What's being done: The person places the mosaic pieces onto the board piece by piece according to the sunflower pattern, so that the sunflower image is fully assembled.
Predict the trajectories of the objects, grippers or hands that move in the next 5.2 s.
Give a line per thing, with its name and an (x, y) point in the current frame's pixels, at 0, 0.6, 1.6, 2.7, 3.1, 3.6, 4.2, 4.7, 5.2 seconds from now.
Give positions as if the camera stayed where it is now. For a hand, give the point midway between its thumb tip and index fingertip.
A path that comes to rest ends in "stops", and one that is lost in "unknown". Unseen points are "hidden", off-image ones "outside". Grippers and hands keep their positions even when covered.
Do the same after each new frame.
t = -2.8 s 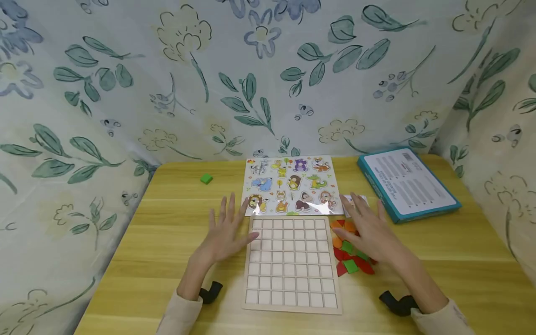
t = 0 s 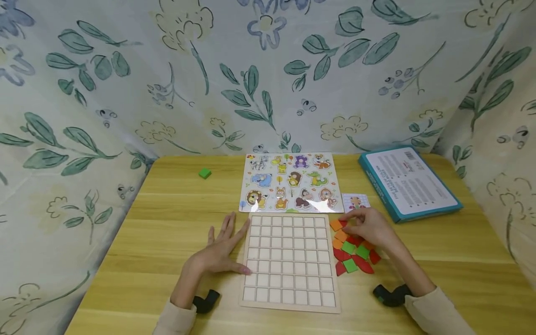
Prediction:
red triangle tile: (343, 222) (345, 223) (345, 224) (302, 230) (299, 230) stops
right hand: (347, 225) (347, 225) (349, 225) (304, 233) (303, 233) (301, 233) (301, 232) (301, 231) (314, 224)

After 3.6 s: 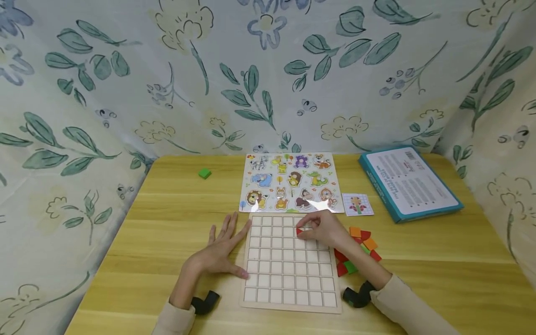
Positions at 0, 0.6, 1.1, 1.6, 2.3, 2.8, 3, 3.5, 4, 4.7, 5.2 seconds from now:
orange square tile: (355, 232) (355, 232) (355, 232) (355, 232) (355, 232) (355, 229) (355, 229) (353, 228) (352, 226) (315, 226) (291, 231)
right hand: (301, 234) (301, 233) (302, 232) (314, 225) (355, 228) (357, 228) (359, 227) (358, 228) (357, 228) (321, 228) (295, 234)

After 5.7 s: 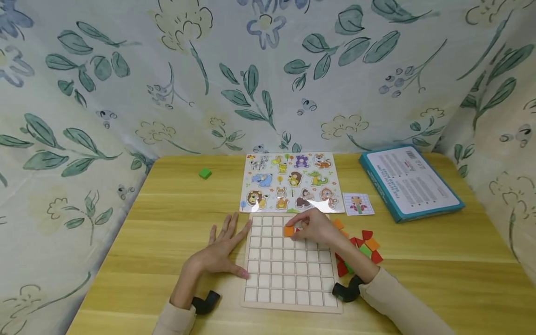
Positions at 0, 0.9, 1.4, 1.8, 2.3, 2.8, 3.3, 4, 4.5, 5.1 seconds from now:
red triangle tile: hidden hidden hidden (350, 238) (350, 236) (352, 234) (353, 234) (352, 236) (352, 234) (306, 225)
right hand: (292, 234) (327, 224) (351, 233) (355, 237) (355, 236) (357, 234) (358, 237) (358, 239) (357, 237) (312, 230)

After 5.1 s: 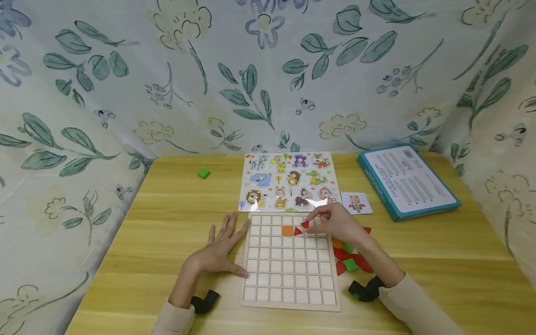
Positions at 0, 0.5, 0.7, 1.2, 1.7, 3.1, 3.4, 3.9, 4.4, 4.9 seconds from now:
red triangle tile: (305, 224) (280, 228) stops
right hand: (311, 228) (283, 233) (282, 234) (280, 232) (280, 232) (343, 230) (345, 228) (342, 232) (346, 233) (348, 234)

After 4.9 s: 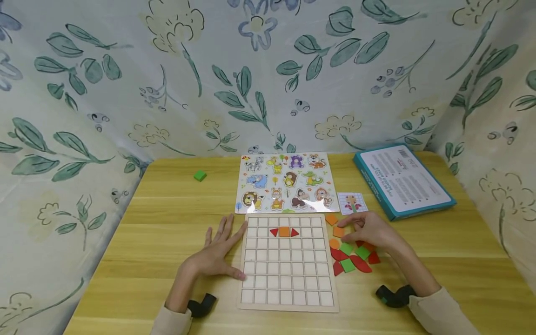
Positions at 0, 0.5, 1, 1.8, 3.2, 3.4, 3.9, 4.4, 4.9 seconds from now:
orange square tile: (338, 232) (338, 230) (337, 232) (301, 242) (296, 243) stops
right hand: (344, 234) (343, 231) (343, 235) (307, 244) (311, 239) (327, 233) (338, 240) stops

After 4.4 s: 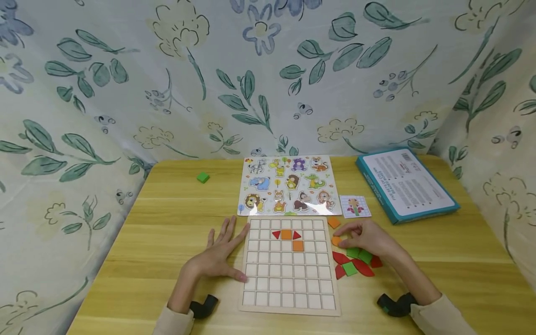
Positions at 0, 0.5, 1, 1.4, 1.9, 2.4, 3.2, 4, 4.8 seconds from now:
orange round tile: (337, 240) (336, 240) (332, 238) (296, 243) (290, 246) stops
right hand: (340, 241) (340, 241) (334, 239) (299, 245) (292, 248) (289, 248) (320, 242) (366, 234) (364, 239)

